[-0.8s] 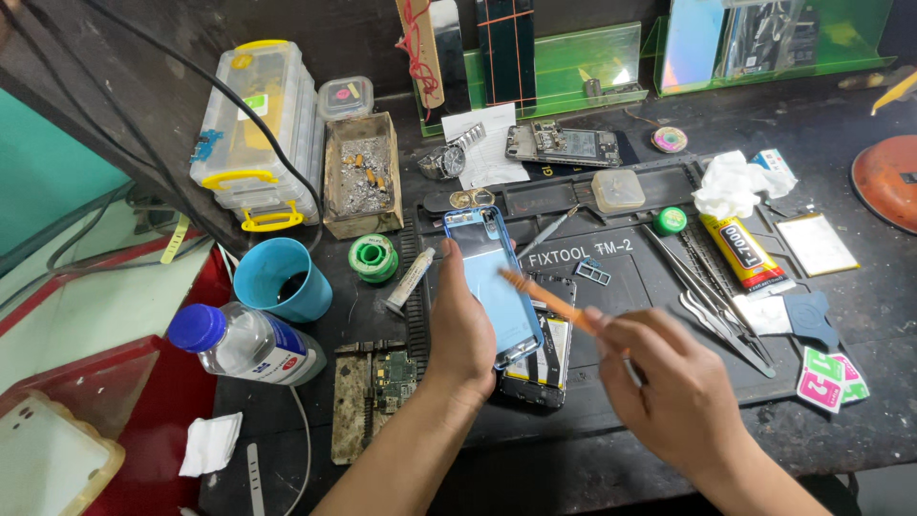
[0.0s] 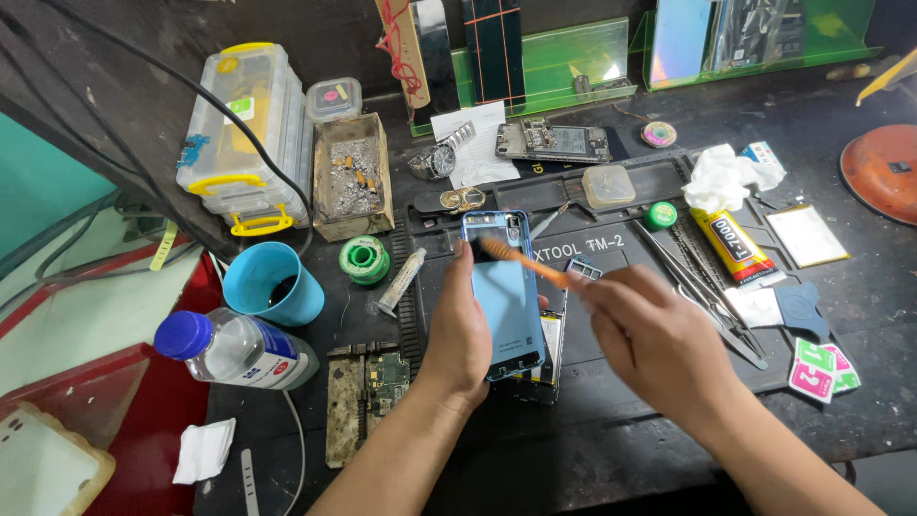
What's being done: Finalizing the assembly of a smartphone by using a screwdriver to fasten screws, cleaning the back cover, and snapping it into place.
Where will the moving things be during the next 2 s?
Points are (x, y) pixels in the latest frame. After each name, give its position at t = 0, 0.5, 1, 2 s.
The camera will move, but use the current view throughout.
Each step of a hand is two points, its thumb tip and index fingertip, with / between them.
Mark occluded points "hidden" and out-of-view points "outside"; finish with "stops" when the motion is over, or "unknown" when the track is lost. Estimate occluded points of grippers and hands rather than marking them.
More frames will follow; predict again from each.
blue phone back cover: (503, 295) (478, 281) (537, 303) (671, 310)
orange toothbrush: (547, 272) (590, 368) (624, 315) (677, 310)
opened black smartphone body: (546, 344) (546, 344) (549, 338) (555, 325)
left hand: (456, 244)/(518, 265) (427, 240)/(495, 241) (480, 268)/(510, 296) (573, 354)/(551, 325)
right hand: (599, 305)/(576, 282) (640, 373)/(612, 356) (614, 345)/(607, 348) (715, 341)/(698, 325)

